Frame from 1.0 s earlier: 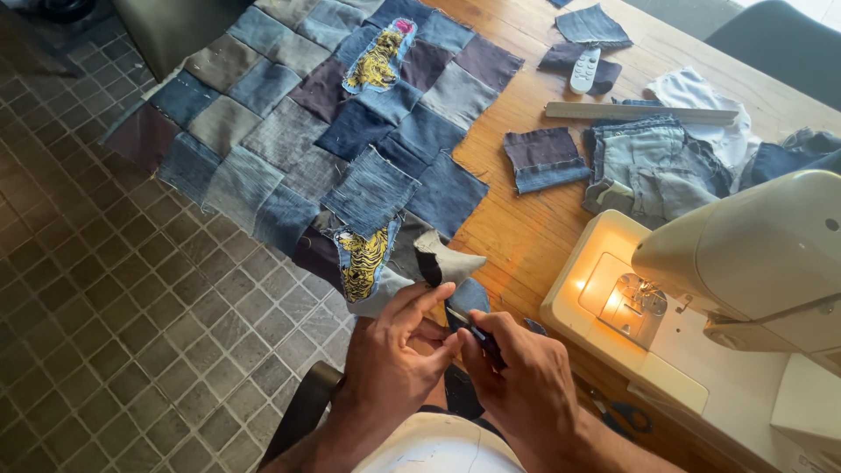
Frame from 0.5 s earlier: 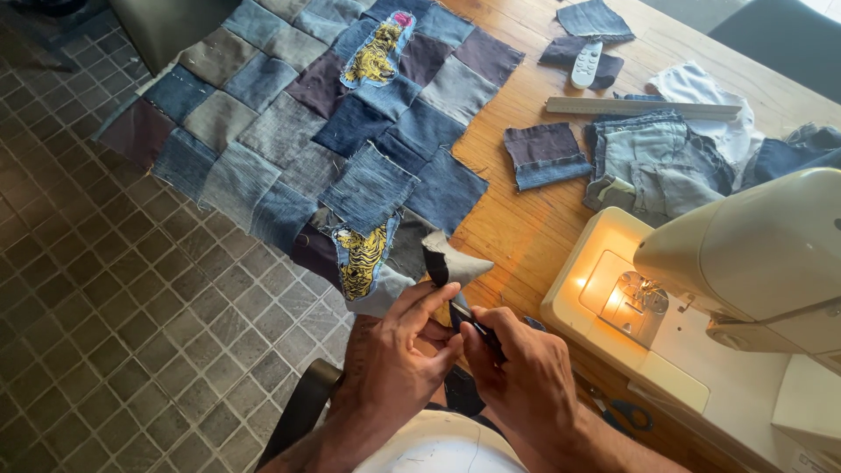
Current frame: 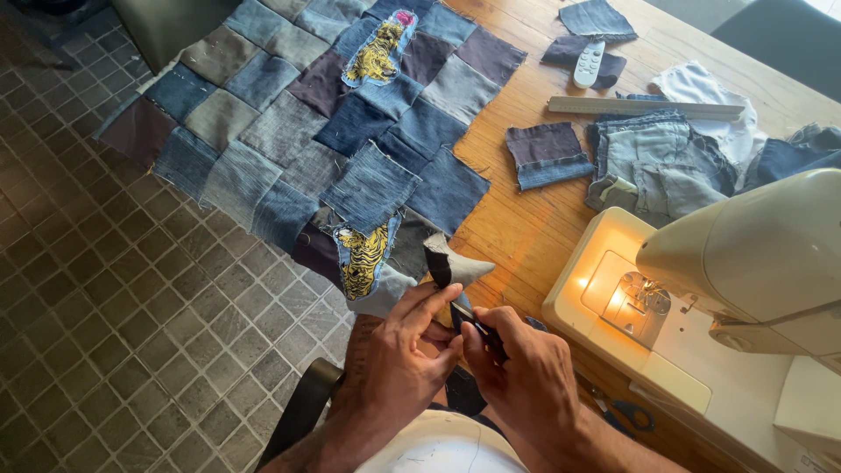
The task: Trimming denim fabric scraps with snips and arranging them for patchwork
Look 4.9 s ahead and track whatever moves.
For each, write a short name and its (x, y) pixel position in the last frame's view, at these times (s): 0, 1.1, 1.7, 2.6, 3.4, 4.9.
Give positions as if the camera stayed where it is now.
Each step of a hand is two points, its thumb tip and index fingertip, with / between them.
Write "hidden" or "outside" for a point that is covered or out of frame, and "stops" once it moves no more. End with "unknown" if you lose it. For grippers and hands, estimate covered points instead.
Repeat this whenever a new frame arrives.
grey and black denim scrap: (452, 268) (442, 276) (443, 277) (446, 274) (447, 285) (438, 280)
left hand: (466, 334)/(459, 288) (471, 339)/(456, 280) (471, 338)/(455, 281) (473, 342)/(460, 280) (473, 358)/(477, 283) (452, 320)/(448, 278)

